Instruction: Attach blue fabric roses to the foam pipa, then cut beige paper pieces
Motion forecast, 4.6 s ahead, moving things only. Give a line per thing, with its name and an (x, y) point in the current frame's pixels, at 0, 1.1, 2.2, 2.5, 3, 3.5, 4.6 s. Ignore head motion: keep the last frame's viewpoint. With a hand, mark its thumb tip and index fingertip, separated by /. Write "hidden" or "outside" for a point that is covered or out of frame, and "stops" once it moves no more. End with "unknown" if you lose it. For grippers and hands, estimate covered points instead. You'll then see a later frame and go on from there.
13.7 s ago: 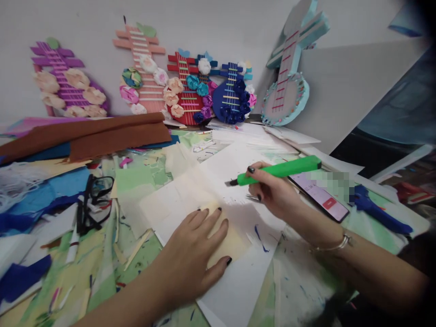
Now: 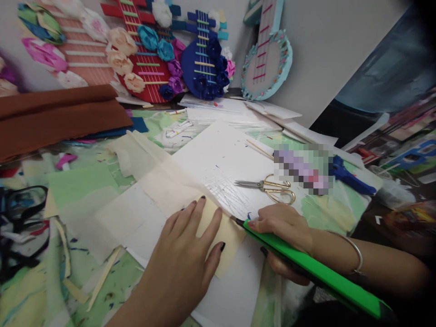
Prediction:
green utility knife: (301, 263) (309, 270) (306, 272) (305, 273) (312, 282) (315, 284) (326, 292)

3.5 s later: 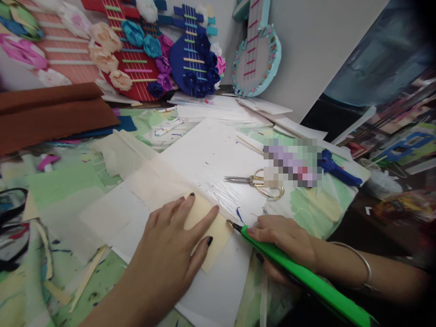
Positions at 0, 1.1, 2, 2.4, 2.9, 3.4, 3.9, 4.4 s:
green utility knife: (296, 272) (305, 278) (312, 283) (317, 219) (188, 163) (187, 170) stops
left hand: (203, 236)/(218, 210) (203, 236)/(218, 209) (203, 237)/(219, 210) (204, 236)/(218, 209) (211, 236)/(202, 204) stops
right hand: (256, 266)/(249, 237) (267, 285)/(257, 243) (278, 294)/(259, 247) (283, 221)/(272, 188) (179, 162)/(177, 165) (173, 171)/(183, 177) (172, 174)/(182, 179) (174, 176)/(184, 180)

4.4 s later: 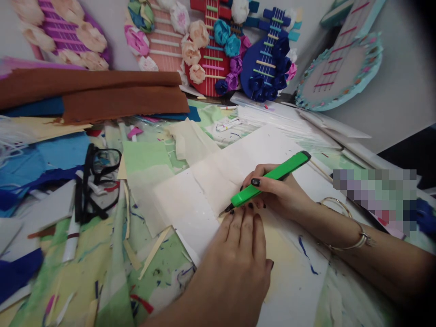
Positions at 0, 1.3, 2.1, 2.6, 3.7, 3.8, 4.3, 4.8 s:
green utility knife: (268, 181) (274, 179) (274, 181) (276, 180) (280, 178) (281, 176) (283, 176) (286, 173)
right hand: (251, 180)/(257, 187) (258, 176)/(263, 184) (255, 182)/(259, 186) (256, 180)/(260, 186) (261, 178)/(265, 183) (262, 177)/(267, 183) (264, 176)/(267, 182) (266, 174)/(270, 180)

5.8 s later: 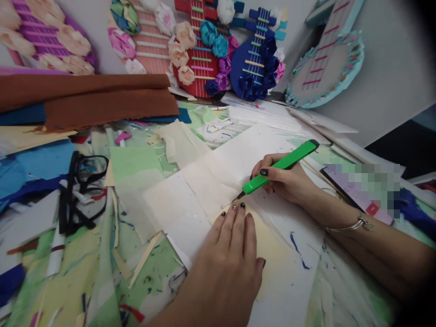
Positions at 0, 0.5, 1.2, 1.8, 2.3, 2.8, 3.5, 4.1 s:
green utility knife: (278, 169) (282, 166) (286, 163) (290, 162) (274, 162) (280, 164) stops
pale yellow card template: (249, 250) (249, 250) (249, 250) (249, 250) (195, 300) (196, 307) stops
thin translucent beige sheet: (208, 179) (208, 179) (208, 179) (208, 179) (208, 179) (215, 196) (219, 193) (230, 194)
left hand: (263, 255)/(253, 217) (263, 255)/(253, 217) (262, 255)/(253, 218) (267, 264)/(255, 225) (223, 283)/(197, 281) (213, 212)/(198, 219) (224, 191)/(211, 223) (255, 182)/(238, 198)
right hand: (259, 171)/(265, 176) (263, 169)/(269, 174) (267, 166)/(273, 170) (273, 161)/(268, 151) (285, 158)/(265, 147) (257, 301)/(260, 260) (268, 252)/(285, 267) (276, 256)/(281, 262)

